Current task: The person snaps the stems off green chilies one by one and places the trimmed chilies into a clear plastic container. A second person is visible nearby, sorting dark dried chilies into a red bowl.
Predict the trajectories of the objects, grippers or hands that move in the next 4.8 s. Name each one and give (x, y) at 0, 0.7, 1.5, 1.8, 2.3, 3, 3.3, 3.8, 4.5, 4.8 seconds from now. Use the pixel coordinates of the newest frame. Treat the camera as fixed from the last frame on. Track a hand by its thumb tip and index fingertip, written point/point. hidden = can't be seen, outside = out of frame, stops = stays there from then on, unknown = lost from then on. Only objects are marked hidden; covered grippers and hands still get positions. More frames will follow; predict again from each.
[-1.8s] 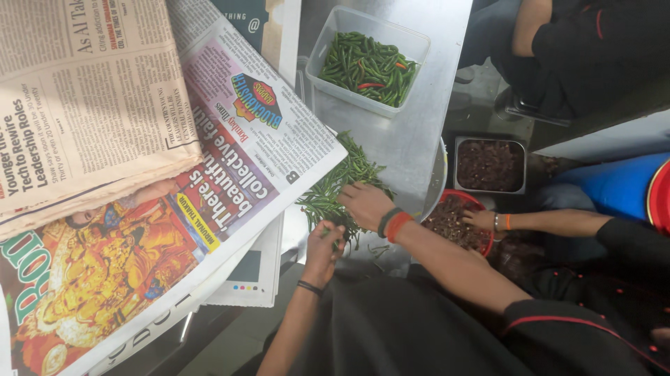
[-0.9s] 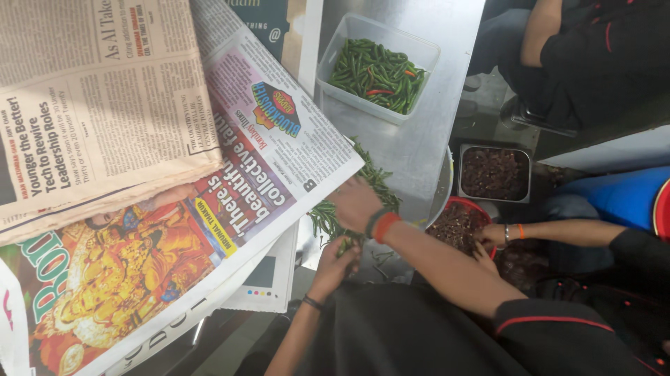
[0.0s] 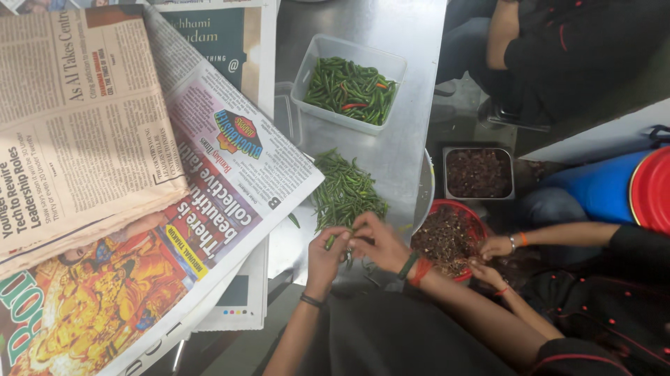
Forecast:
bunch of trimmed green chilies: (335, 245) (344, 262) (332, 252) (326, 262) (328, 244) (323, 263) (330, 275) (321, 259) (325, 259) (334, 255)
left hand: (347, 234)/(349, 232) (356, 260)/(353, 261) (343, 245)/(345, 256) (327, 258)/(331, 253) (345, 240)/(342, 228) (327, 249)/(331, 255) (328, 260)/(335, 262) (332, 249)/(329, 258) (344, 256)/(333, 257) (348, 255)/(347, 248)
right hand: (353, 243)/(356, 230) (352, 221)/(357, 233) (353, 213)/(355, 210) (349, 251)/(337, 245) (338, 230)/(340, 226) (345, 227)/(338, 219) (347, 245)/(340, 232) (354, 244)/(344, 236) (348, 237)/(346, 234) (344, 241)/(346, 238)

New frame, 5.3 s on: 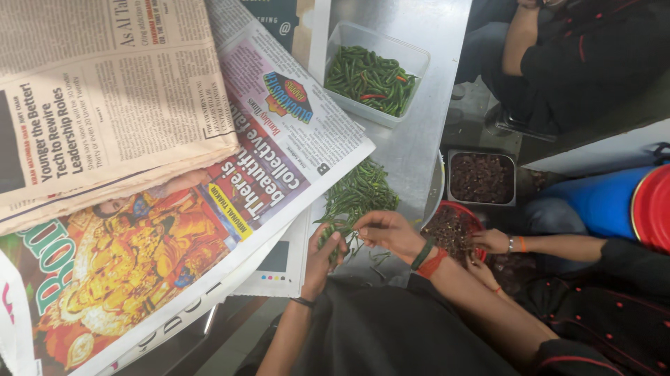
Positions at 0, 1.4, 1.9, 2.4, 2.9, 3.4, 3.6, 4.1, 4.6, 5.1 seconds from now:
left hand: (336, 235)/(341, 231) (333, 247)/(331, 248) (352, 239)/(352, 232) (345, 238)/(347, 244) (337, 244)/(340, 248) (339, 232)/(334, 234) (349, 235)/(349, 234) (341, 233)/(342, 235) (356, 243)/(354, 242) (349, 234)/(349, 243)
right hand: (363, 231)/(356, 228) (360, 231)/(352, 220) (352, 226)/(352, 224) (344, 229)/(345, 230) (354, 226)/(351, 222) (348, 219)/(349, 216) (346, 224)/(345, 223) (361, 228)/(367, 220) (351, 230)/(351, 234) (357, 208)/(356, 203)

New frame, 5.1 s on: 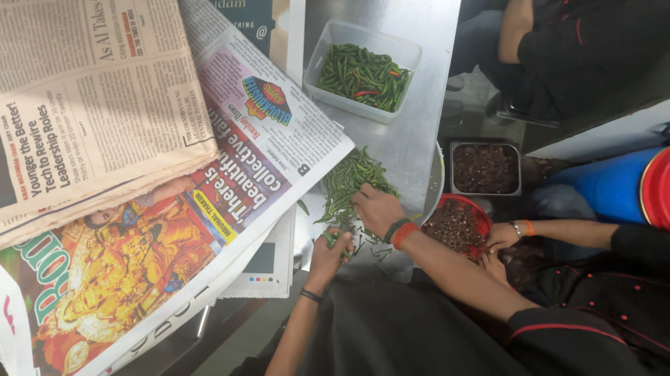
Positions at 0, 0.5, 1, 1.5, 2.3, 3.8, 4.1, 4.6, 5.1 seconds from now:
bunch of trimmed green chilies: (334, 242) (326, 237) (329, 239) (339, 241) (338, 242) (356, 85) hidden hidden hidden
left hand: (348, 232)/(349, 241) (344, 231)/(344, 229) (337, 227)/(339, 231) (349, 240)/(351, 235) (343, 242)/(346, 234) (344, 48)/(354, 61) (359, 131)/(360, 134) (343, 247)/(348, 242) (349, 236)/(351, 232)
right hand: (355, 205)/(354, 201) (347, 240)/(351, 231) (344, 216)/(346, 208) (350, 229)/(354, 226) (353, 206)/(353, 201) (374, 245)/(376, 238) (372, 230)/(373, 227) (361, 224)/(367, 217) (374, 225)/(378, 225)

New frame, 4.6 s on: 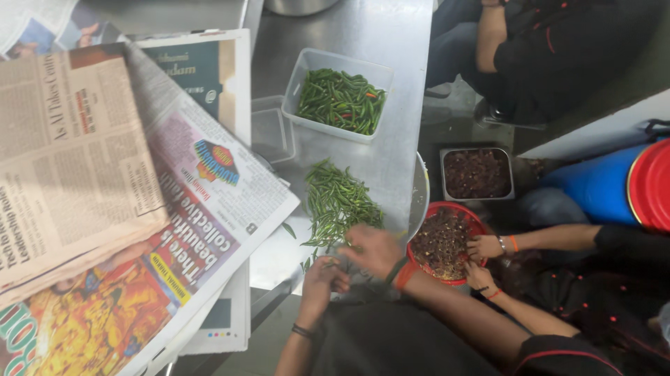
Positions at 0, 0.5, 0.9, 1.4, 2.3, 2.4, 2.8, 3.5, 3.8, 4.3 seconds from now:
bunch of trimmed green chilies: hidden (333, 260) (328, 269) (338, 267) (323, 268) (324, 269) (331, 261) (321, 260) (324, 262) (313, 271)
left hand: (333, 269)/(338, 263) (337, 258)/(339, 254) (328, 256)/(331, 266) (353, 266)/(344, 257) (328, 264)/(329, 257) (330, 264)/(330, 261) (341, 252)/(341, 253) (331, 256)/(329, 255) (336, 256)/(331, 261) (318, 264)/(319, 264)
right hand: (346, 248)/(351, 240) (359, 247)/(364, 246) (365, 237)/(361, 228) (343, 254)/(345, 250) (355, 237)/(340, 234) (353, 248)/(344, 246) (339, 243)/(341, 241) (342, 246)/(341, 242) (342, 236)/(348, 237) (330, 216)/(306, 195)

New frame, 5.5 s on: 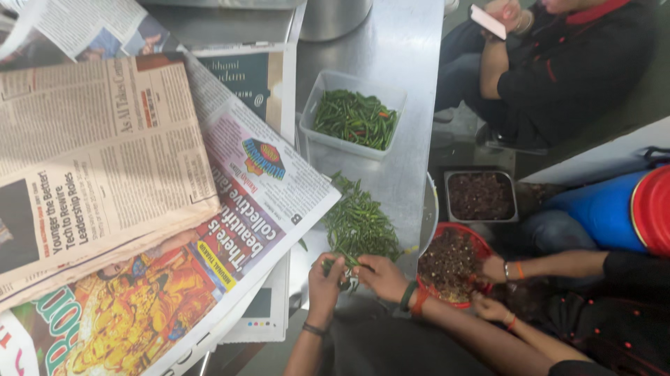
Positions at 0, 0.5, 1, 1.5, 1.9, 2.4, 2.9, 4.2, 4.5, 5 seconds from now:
bunch of trimmed green chilies: (330, 268) (332, 271) (322, 288) (330, 288) (338, 282) (328, 280) (326, 287) (338, 278) (328, 273) hidden
left hand: (342, 259)/(343, 262) (337, 262)/(339, 264) (317, 277)/(323, 276) (340, 278)/(340, 283) (349, 276)/(350, 286) (338, 274)/(339, 272) (334, 281)/(334, 283) (349, 275)/(350, 274) (337, 267)/(336, 266) (328, 289)/(325, 277)
right hand: (356, 268)/(358, 275) (355, 275)/(358, 284) (371, 259)/(371, 239) (361, 267)/(357, 265) (358, 240)/(357, 236) (346, 283)/(347, 277) (334, 254)/(334, 250) (343, 261)/(343, 257) (346, 274)/(350, 279) (348, 257)/(353, 259)

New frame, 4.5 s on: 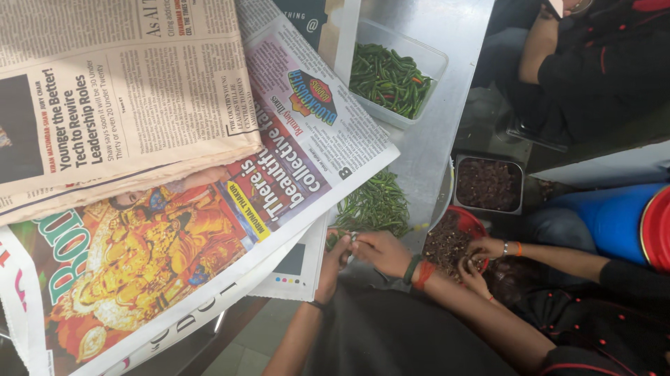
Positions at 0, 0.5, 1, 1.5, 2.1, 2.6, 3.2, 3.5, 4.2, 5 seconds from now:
bunch of trimmed green chilies: (336, 242) hidden hidden hidden (345, 247) (346, 264) (349, 249) (351, 246) (349, 241) (341, 236)
left hand: (347, 238)/(345, 236) (332, 258)/(330, 246) (338, 257)/(332, 242) (340, 258)/(335, 242) (352, 248)/(347, 242) (346, 261)/(351, 259) (359, 245)/(359, 249) (361, 248)/(354, 244) (359, 246)/(346, 227) (341, 238)/(340, 238)
right hand: (355, 246)/(357, 252) (359, 230)/(363, 233) (337, 252)/(336, 245) (352, 235)/(343, 225) (362, 248)/(362, 244) (353, 230)/(347, 228) (365, 243)/(363, 241) (365, 241)/(368, 239) (361, 230)/(372, 231) (357, 218)/(357, 216)

